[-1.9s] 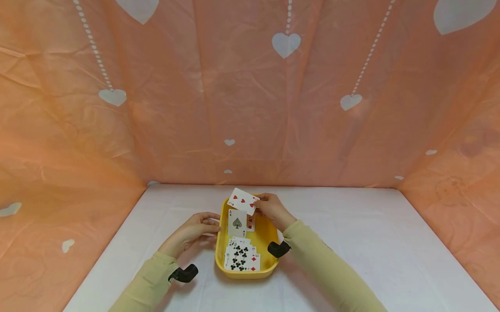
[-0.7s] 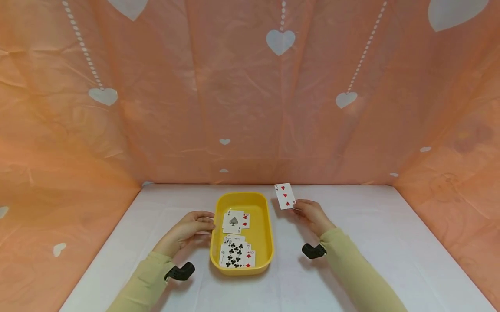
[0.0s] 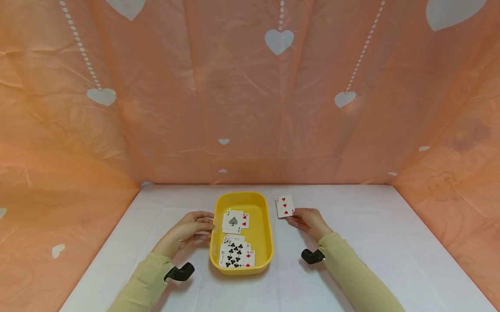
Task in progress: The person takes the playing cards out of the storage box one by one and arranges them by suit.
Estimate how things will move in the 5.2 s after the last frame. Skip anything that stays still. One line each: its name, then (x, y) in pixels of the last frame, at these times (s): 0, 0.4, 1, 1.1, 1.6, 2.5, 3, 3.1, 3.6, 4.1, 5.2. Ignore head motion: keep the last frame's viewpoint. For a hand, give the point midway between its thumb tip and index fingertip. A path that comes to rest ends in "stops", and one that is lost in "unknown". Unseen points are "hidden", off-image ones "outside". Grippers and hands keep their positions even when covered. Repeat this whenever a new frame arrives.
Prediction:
ten of clubs card: (234, 255) (234, 255) (234, 255) (234, 255) (234, 255) (234, 255) (234, 255) (234, 255) (234, 255) (238, 254) (235, 220)
right hand: (289, 213) (288, 214) (291, 216) (293, 213) (276, 192) (233, 203) (228, 218) (228, 220) (229, 225) (230, 236) (241, 212)

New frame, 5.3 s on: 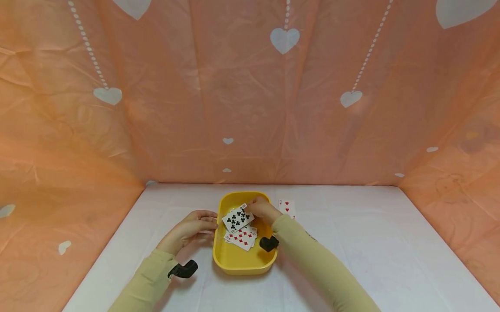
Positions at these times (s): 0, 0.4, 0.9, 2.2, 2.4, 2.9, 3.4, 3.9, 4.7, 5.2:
ten of clubs card: (238, 218) (239, 209) (251, 199) (310, 203) (309, 209) (308, 211) stops
right hand: (243, 211) (242, 202) (254, 191) (312, 210) (314, 215) (313, 215) (313, 215) (317, 215) (310, 201) (280, 188)

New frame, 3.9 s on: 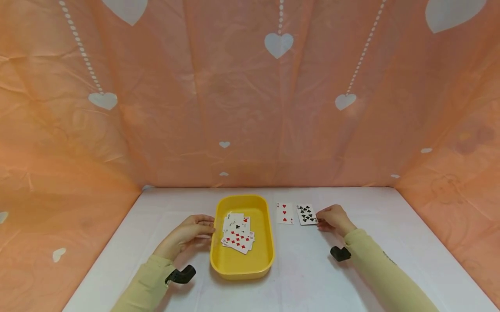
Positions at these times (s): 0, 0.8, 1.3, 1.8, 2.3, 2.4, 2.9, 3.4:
right hand: (314, 217) (307, 203) (277, 191) (245, 202) (239, 217) (239, 218) (238, 225) (234, 234)

